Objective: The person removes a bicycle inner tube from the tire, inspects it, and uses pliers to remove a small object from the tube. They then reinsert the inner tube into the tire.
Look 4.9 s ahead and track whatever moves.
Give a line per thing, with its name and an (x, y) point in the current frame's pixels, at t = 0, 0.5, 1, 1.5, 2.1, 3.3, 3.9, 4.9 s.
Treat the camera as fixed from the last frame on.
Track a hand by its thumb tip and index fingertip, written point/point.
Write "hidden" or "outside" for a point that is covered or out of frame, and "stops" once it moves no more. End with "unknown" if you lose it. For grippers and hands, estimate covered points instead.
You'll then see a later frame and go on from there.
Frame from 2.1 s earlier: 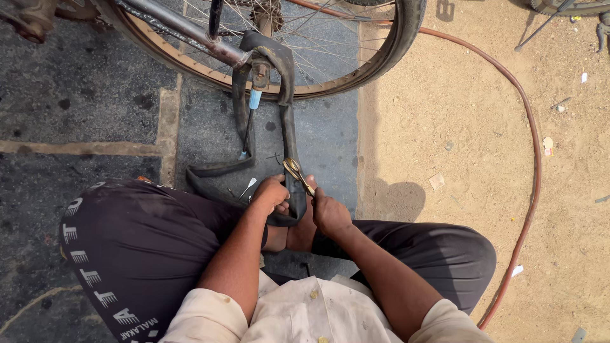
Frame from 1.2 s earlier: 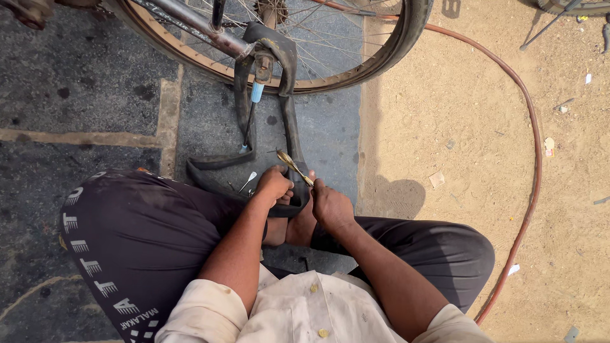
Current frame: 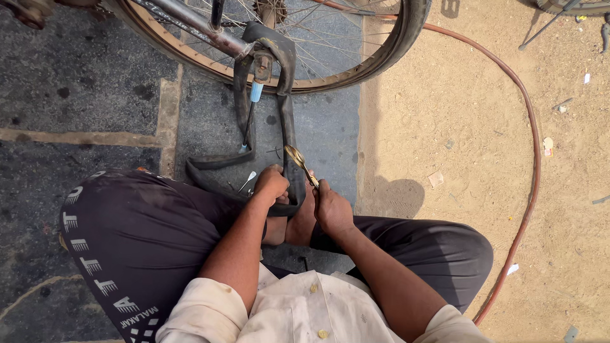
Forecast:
black rubber inner tube: (288, 138) (285, 141) (289, 140) (290, 138) (290, 144) (240, 99) (293, 161) (289, 175)
brass-handled scissors: (302, 166) (301, 171) (300, 176) (300, 175) (292, 167) (159, 207) (120, 229) hidden
grey wrapped wooden roller: hidden hidden hidden hidden hidden (205, 263) (139, 228) hidden
left hand: (284, 183)/(285, 173) (279, 185)/(282, 176) (277, 184)/(280, 176) (279, 186)/(281, 177) (276, 188)/(279, 188) (194, 261)/(250, 237) (151, 241)/(133, 242) (283, 194)/(258, 184)
right hand: (316, 195)/(323, 194) (317, 197)/(324, 195) (314, 199)/(320, 195) (315, 198)/(321, 197) (301, 189)/(308, 176) (306, 211)/(292, 206) (329, 214)/(334, 212) (294, 218)/(294, 212)

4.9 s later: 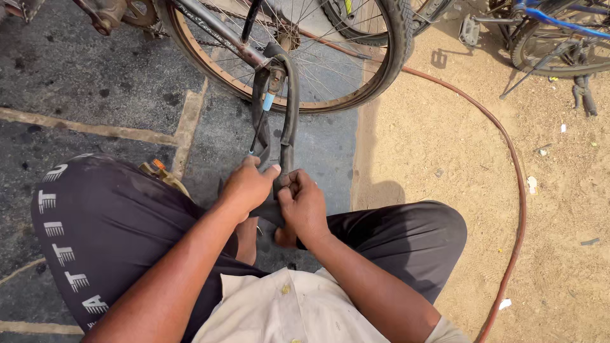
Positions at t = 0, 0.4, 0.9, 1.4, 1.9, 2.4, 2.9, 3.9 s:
black rubber inner tube: (287, 152) (300, 168) (291, 163) (290, 160) (291, 157) (289, 161) (290, 165) (287, 168)
left hand: (280, 165)/(260, 159) (290, 209)/(285, 206) (302, 232)/(302, 233) (301, 241)/(300, 234) (292, 251)/(290, 243) (289, 246)/(285, 233) (281, 231)/(279, 225) (279, 211)/(275, 213)
right hand: (286, 189)/(287, 184) (298, 212)/(311, 205) (292, 186)/(297, 182) (288, 168)/(288, 169) (291, 154)/(292, 156) (283, 175)/(286, 177) (289, 166)/(290, 167) (280, 181)/(281, 182)

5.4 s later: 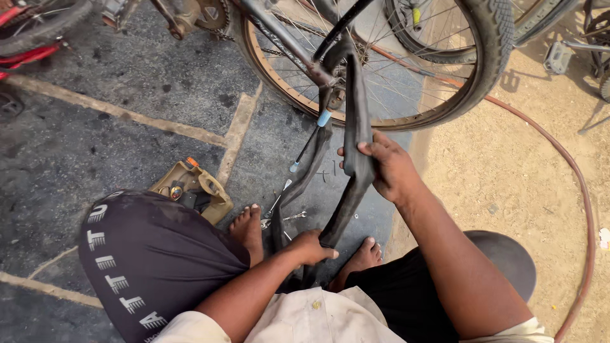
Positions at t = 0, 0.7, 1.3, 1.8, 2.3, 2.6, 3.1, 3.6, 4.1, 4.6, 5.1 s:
black rubber inner tube: (358, 171) (371, 135) (367, 136) (370, 143) (368, 143) (366, 153) (347, 184) (367, 176) (352, 173) (354, 168) (358, 167)
left hand: (337, 254)/(330, 237) (333, 233)/(324, 222) (335, 225)/(324, 217) (337, 228)/(325, 216) (335, 222)/(324, 210) (339, 219)/(327, 208) (339, 215)/(334, 208) (349, 208)/(354, 203) (335, 191)/(346, 191) (336, 187)/(348, 189) (343, 189)/(335, 186)
right hand: (365, 143)/(357, 135) (366, 136)/(362, 118) (360, 140)/(355, 127) (356, 160)/(353, 154) (349, 164)/(348, 156) (345, 170)/(344, 165) (341, 190)/(340, 189) (360, 188)/(356, 184) (343, 200)/(341, 190) (351, 203)/(345, 188) (352, 199)/(345, 190)

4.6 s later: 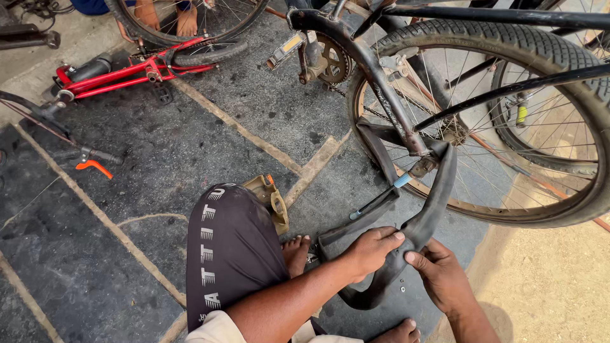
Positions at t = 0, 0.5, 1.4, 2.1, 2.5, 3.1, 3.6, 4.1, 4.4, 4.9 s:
black rubber inner tube: (422, 225) (427, 226) (428, 232) (430, 232) (423, 228) (422, 226) (419, 225) (432, 233) (415, 232) (421, 237)
left hand: (400, 236)/(409, 243) (407, 240)/(397, 234) (400, 247)/(402, 257) (403, 255)/(404, 256) (409, 254)/(402, 256) (403, 247)/(399, 253) (402, 248)/(391, 247) (410, 265)/(400, 251) (397, 265)/(395, 261) (395, 267)/(390, 263)
right hand: (409, 257)/(406, 240) (410, 254)/(405, 243) (415, 245)/(411, 240) (421, 241)/(416, 240) (412, 242)/(411, 245) (408, 242)/(407, 240) (404, 249)/(409, 249) (419, 252)/(420, 249) (403, 252)/(403, 246) (399, 252)/(398, 247)

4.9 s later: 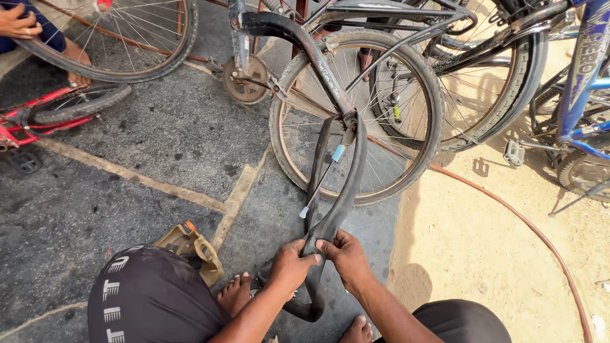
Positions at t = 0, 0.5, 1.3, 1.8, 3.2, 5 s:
black rubber inner tube: (331, 223) (332, 216) (331, 215) (331, 212) (336, 210) (346, 233)
left hand: (319, 258)/(315, 255) (319, 245)/(318, 244) (313, 239)/(319, 237) (314, 239)/(321, 234) (315, 228)/(310, 233) (344, 285)/(332, 283)
right hand: (318, 243)/(316, 239) (322, 230)/(321, 230) (325, 223)/(325, 229) (326, 220)/(322, 224) (317, 238)/(322, 224) unknown

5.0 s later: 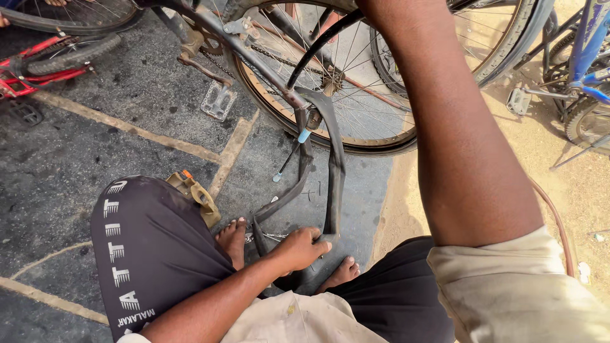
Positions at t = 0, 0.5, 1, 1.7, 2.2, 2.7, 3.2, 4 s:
black rubber inner tube: (335, 195) (336, 193) (340, 201) (330, 175) (327, 170) (333, 180) (339, 170) (338, 165)
black bicycle: hidden hidden (271, 71) (263, 48) (277, 61) (292, 73) stops
left hand: (329, 247)/(319, 244) (343, 254)/(326, 252) (332, 257)/(318, 245) (331, 238)/(317, 232) (335, 209)/(329, 207) (329, 196)/(332, 191) (338, 175)/(338, 179) (343, 167)/(340, 177)

